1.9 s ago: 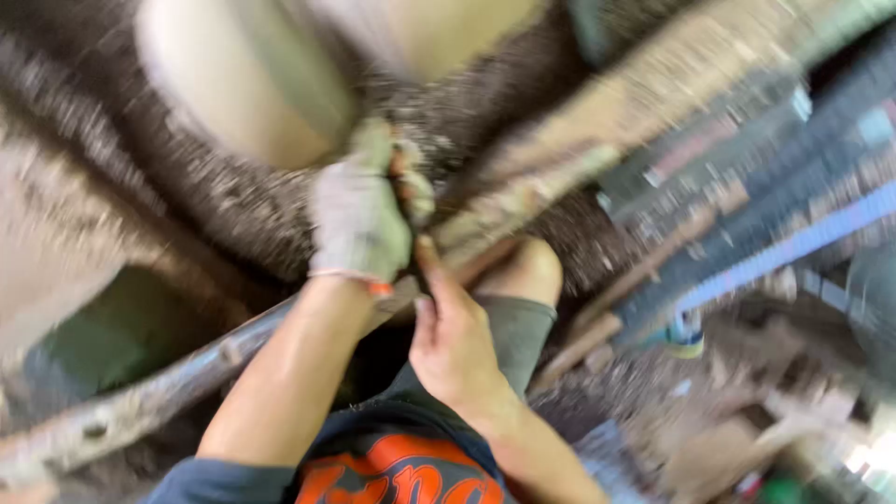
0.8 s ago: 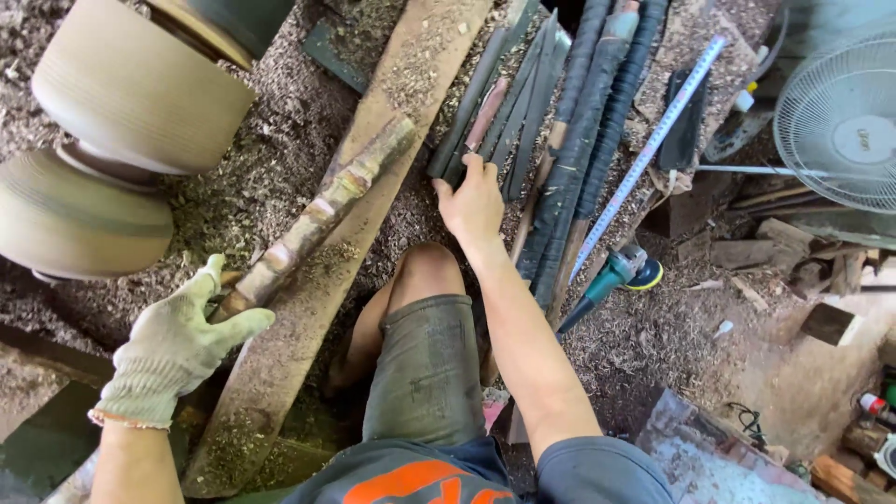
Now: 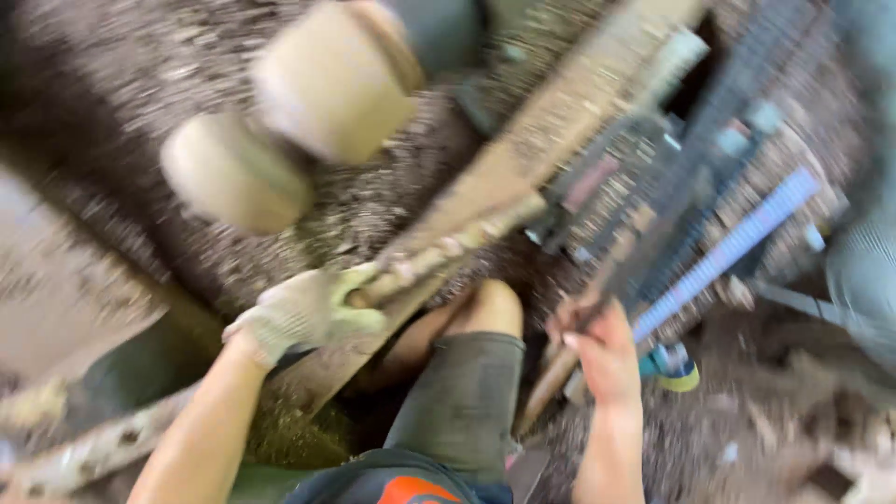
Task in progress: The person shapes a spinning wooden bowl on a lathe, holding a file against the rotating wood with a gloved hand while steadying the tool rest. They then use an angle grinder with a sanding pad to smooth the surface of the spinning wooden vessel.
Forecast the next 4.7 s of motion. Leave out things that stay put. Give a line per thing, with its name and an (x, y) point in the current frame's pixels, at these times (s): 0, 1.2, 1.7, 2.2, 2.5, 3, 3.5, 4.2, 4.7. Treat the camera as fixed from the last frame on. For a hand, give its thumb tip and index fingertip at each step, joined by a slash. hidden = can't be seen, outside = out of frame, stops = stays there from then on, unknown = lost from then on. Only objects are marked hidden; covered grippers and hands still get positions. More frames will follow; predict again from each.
long wooden tool-rest pole with holes: (315, 329) (243, 371) (251, 371) (243, 375) (241, 376) (240, 371) (264, 373) (259, 377) (258, 378)
flat dark steel file scraper: (633, 259) (359, 264) (364, 263) (362, 247) (371, 231) (371, 214) (382, 267) (368, 273) (361, 269)
left hand: (381, 322)/(371, 258) (319, 193)/(332, 212) (332, 197)/(345, 218) (320, 191)/(342, 205) (316, 185)/(337, 192) (312, 187)/(338, 188) (330, 228)/(338, 226) (306, 223)/(314, 224) (308, 222)/(311, 219)
right hand: (570, 336)/(586, 305) (374, 327)/(378, 277) (373, 328)/(380, 278) (389, 307)/(376, 264) (418, 287)/(396, 248) (445, 274)/(384, 226) (430, 313)/(412, 280) (402, 317)/(394, 284) (394, 310)/(381, 280)

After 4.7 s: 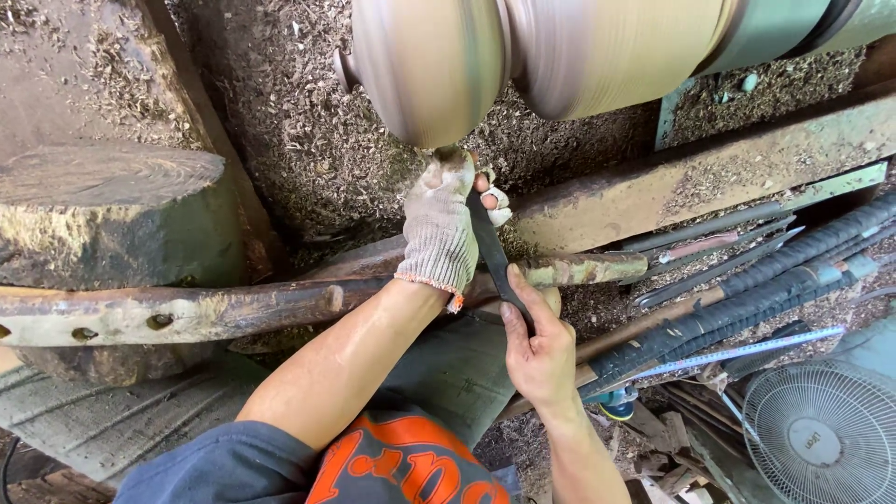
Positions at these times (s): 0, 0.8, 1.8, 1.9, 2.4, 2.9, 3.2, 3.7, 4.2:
flat dark steel file scraper: (487, 242) (479, 245) (495, 246) (496, 244) (514, 232) (517, 229) (527, 224) (542, 220) (553, 212)
left hand: (465, 160)/(469, 158) (458, 162)/(460, 164) (467, 162)/(469, 165) (470, 163)/(472, 162) (467, 142)/(471, 154) (469, 140)/(477, 147) (476, 134)/(488, 141) (486, 131)/(501, 136) (490, 127)/(513, 133)
right hand: (505, 308)/(511, 272) (490, 314)/(498, 278) (516, 316)/(521, 275) (520, 315)/(527, 276) (554, 289)/(547, 244) (549, 288)/(545, 244) (560, 284)/(560, 240) (578, 281)/(576, 234) (594, 275)/(588, 228)

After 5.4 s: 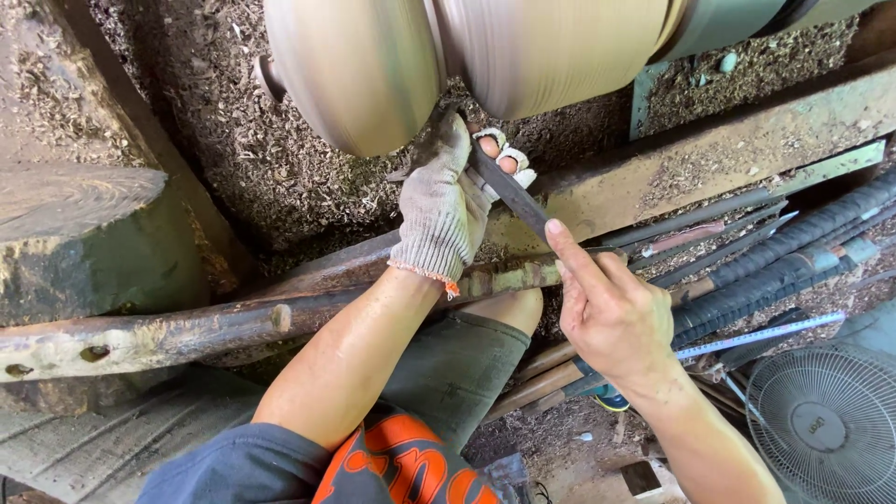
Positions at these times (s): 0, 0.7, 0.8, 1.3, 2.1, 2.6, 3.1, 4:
long wooden tool-rest pole with holes: (287, 318) (289, 312) (289, 313) (293, 305) (451, 301) (283, 300) (287, 295) (344, 322)
flat dark steel file scraper: (518, 200) (510, 215) (508, 217) (498, 225) (527, 207) (513, 205) (492, 215) (467, 311)
left hand: (453, 118)/(475, 127) (451, 125)/(462, 136) (448, 127)/(460, 139) (445, 137)/(447, 147) (467, 116)/(496, 148) (460, 122)/(478, 141) (452, 128)/(457, 146) (413, 339)/(433, 274)
right hand: (563, 269)/(553, 221) (543, 272)/(542, 228) (542, 272)/(540, 228) (527, 279)/(521, 235) (561, 290)/(558, 233) (548, 275)/(546, 228) (521, 276)/(522, 235) (469, 380)/(485, 350)

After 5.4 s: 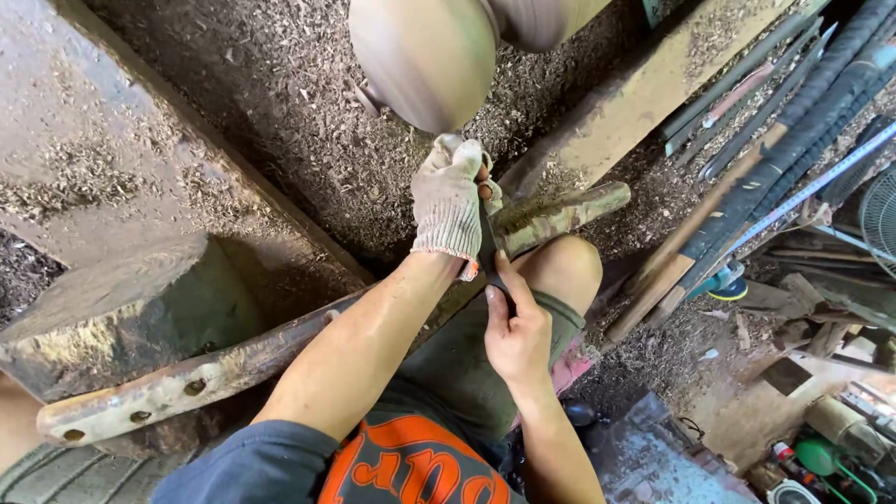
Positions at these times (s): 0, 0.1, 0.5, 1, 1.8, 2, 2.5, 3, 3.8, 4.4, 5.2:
long wooden tool-rest pole with holes: (319, 328) (318, 325) (316, 321) (311, 324) (302, 323) (303, 322) (327, 308) (328, 314) (317, 306) (311, 303) (296, 328)
flat dark steel file scraper: (486, 238) (486, 237) (481, 237) (488, 231) (478, 228) (479, 231) (459, 232) (448, 231) (469, 254) (724, 323) (498, 222)
left hand: (475, 146)/(472, 157) (474, 146)/(472, 156) (460, 139)/(462, 147) (472, 139)/(472, 149) (465, 137)/(467, 147) (460, 142)/(465, 148) (450, 157)/(456, 158) (447, 139)/(453, 135) (460, 177)/(414, 148) (355, 316)/(384, 232) (489, 149)/(494, 155)
right hand: (493, 289)/(502, 261) (491, 287)/(501, 258) (488, 289)/(495, 258) (502, 282)/(509, 251) (487, 286)/(498, 252) (485, 290)/(496, 257) (477, 297)/(484, 258) (444, 292)/(459, 251) (485, 317)/(478, 283) (738, 411)/(718, 359) (505, 284)/(516, 247)

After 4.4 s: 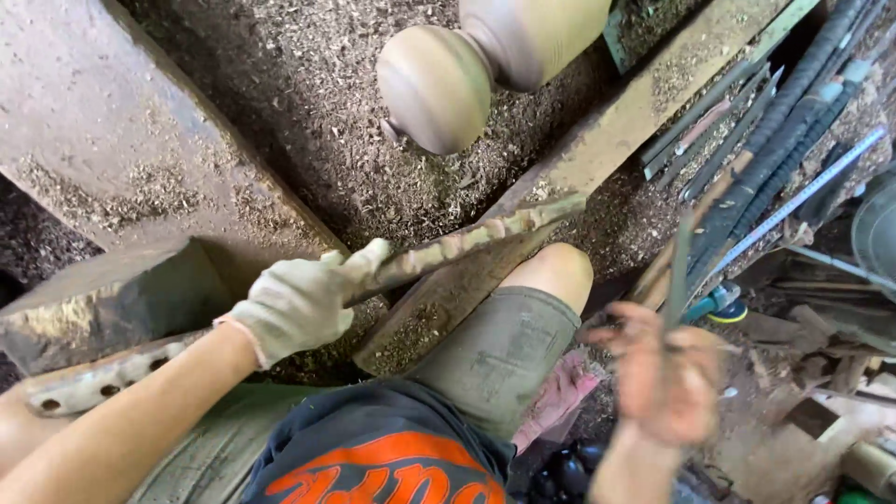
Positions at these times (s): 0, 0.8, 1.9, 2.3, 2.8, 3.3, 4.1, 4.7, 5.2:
long wooden tool-rest pole with holes: (315, 298) (302, 328) (301, 324) (300, 319) (314, 328) (311, 323) (312, 315) stops
flat dark steel file scraper: (676, 294) (484, 229) (470, 241) (463, 241) (443, 243) (435, 246) (435, 244) (447, 239) (460, 228)
left hand: (355, 310)/(380, 236) (474, 166)/(479, 172) (456, 162)/(462, 165) (454, 173)/(454, 179) (453, 165)/(456, 171) (437, 159)/(440, 160) (444, 156)/(447, 157) (450, 159)/(454, 151) (460, 163)/(462, 167)
right hand: (694, 371)/(674, 327) (493, 286)/(500, 250) (472, 297)/(480, 264) (474, 297)/(479, 261) (425, 297)/(452, 255) (437, 294)/(455, 257) (436, 292)/(452, 256) (443, 294)/(462, 258) (462, 296)/(478, 258)

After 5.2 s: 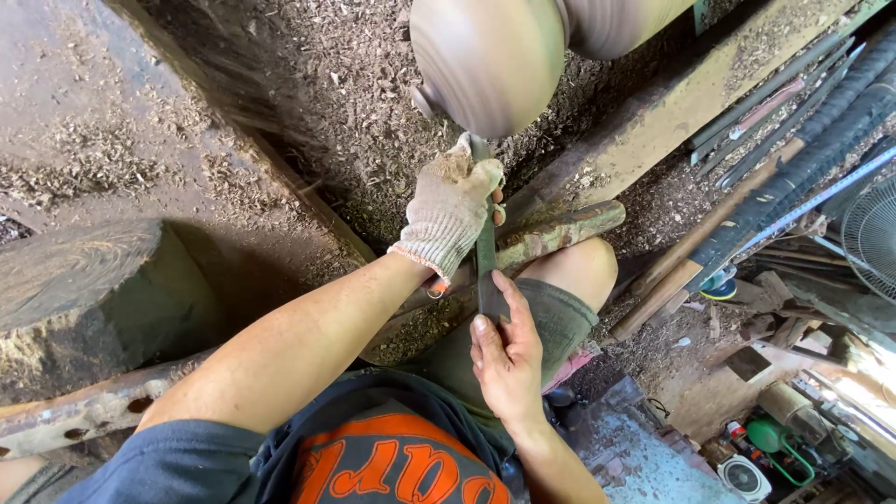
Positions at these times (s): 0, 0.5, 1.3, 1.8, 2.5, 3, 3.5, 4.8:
flat dark steel file scraper: (484, 242) (505, 237) (491, 238) (452, 249) (438, 255) stops
left hand: (498, 165)/(497, 167) (505, 173)/(501, 170) (495, 157)/(498, 155) (466, 150)/(463, 143) (463, 153)/(466, 156) (451, 149)/(453, 148) (455, 161)/(462, 158) (445, 153)/(452, 138)
right hand: (477, 322)/(497, 275) (509, 313)/(523, 269) (488, 308)/(504, 267) (438, 324)/(458, 278) (430, 313)/(453, 265) (435, 314)/(449, 266) (428, 314)/(445, 267) (436, 311)/(448, 265)

